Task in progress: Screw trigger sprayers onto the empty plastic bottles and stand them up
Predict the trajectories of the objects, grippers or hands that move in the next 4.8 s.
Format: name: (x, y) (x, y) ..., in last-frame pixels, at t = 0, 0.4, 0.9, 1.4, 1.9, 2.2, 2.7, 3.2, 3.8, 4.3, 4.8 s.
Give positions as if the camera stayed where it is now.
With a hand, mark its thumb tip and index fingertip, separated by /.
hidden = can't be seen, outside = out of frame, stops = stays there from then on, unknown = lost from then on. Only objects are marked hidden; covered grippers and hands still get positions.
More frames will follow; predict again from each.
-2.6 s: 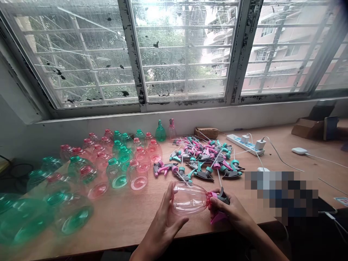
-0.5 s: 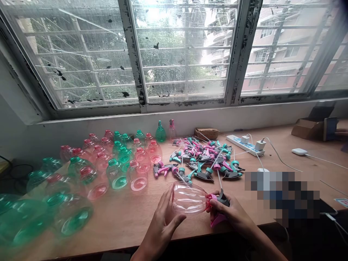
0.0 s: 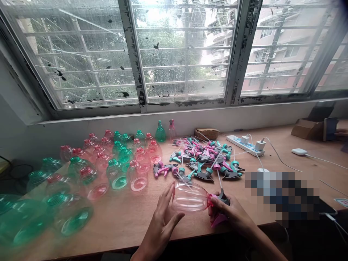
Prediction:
pink translucent plastic bottle: (191, 198) (191, 200) (190, 201) (192, 202) (190, 199) (192, 156) (169, 135) (167, 137) stops
pink and grey trigger sprayer: (221, 205) (222, 206) (221, 206) (223, 207) (223, 201) (220, 157) (174, 123) (167, 126) (164, 126) stops
pink translucent plastic bottle: (138, 177) (138, 177) (138, 177) (138, 177) (138, 177) (138, 177) (138, 177) (138, 177) (138, 177) (140, 175) (159, 196)
left hand: (181, 211)/(175, 185) (181, 212)/(174, 185) (183, 214)/(174, 184) (184, 218)/(175, 188) (183, 215)/(172, 185) (182, 215)/(175, 187) (184, 221)/(184, 193) (183, 224)/(183, 195) (161, 199)/(154, 179) (150, 174)/(149, 160) (166, 201)/(152, 183)
right hand: (211, 197)/(212, 206) (210, 198)/(212, 207) (210, 199)/(212, 204) (213, 197)/(214, 209) (221, 195)/(213, 203) (221, 158)/(215, 157) (174, 125)/(175, 123) (164, 129)/(166, 127) (173, 140)/(175, 129) (213, 200)/(210, 182) (216, 170)/(215, 162)

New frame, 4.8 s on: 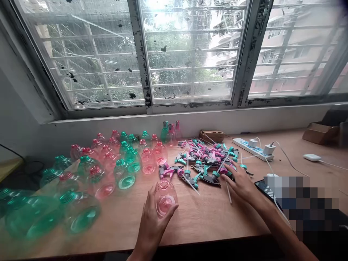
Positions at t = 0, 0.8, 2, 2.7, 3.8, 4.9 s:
pink translucent plastic bottle: (165, 198) (172, 205) (170, 212) (170, 217) (171, 216) (171, 205)
pink and grey trigger sprayer: hidden hidden hidden (215, 163) hidden (251, 211)
left hand: (173, 203)/(159, 184) (181, 217)/(166, 190) (182, 221)/(169, 197) (157, 210)/(170, 199) (162, 209)/(172, 198) (178, 209)/(166, 188)
right hand: (223, 174)/(222, 165) (207, 164)/(203, 158) (204, 167)/(202, 160) (214, 170)/(205, 166) unknown

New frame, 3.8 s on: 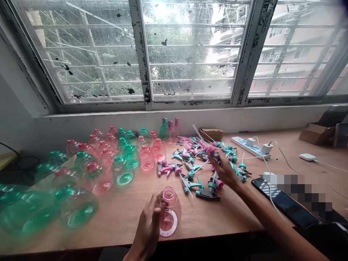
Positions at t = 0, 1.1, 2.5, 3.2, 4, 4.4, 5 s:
pink translucent plastic bottle: (169, 212) (169, 202) (181, 200) (184, 203) (186, 199) stops
pink and grey trigger sprayer: hidden (248, 207) (214, 209) (216, 210) stops
left hand: (160, 206)/(170, 195) (176, 205)/(164, 184) (180, 211)/(179, 190) (188, 219)/(181, 189) (182, 214)/(169, 181) (181, 213)/(169, 182) (182, 217)/(167, 182)

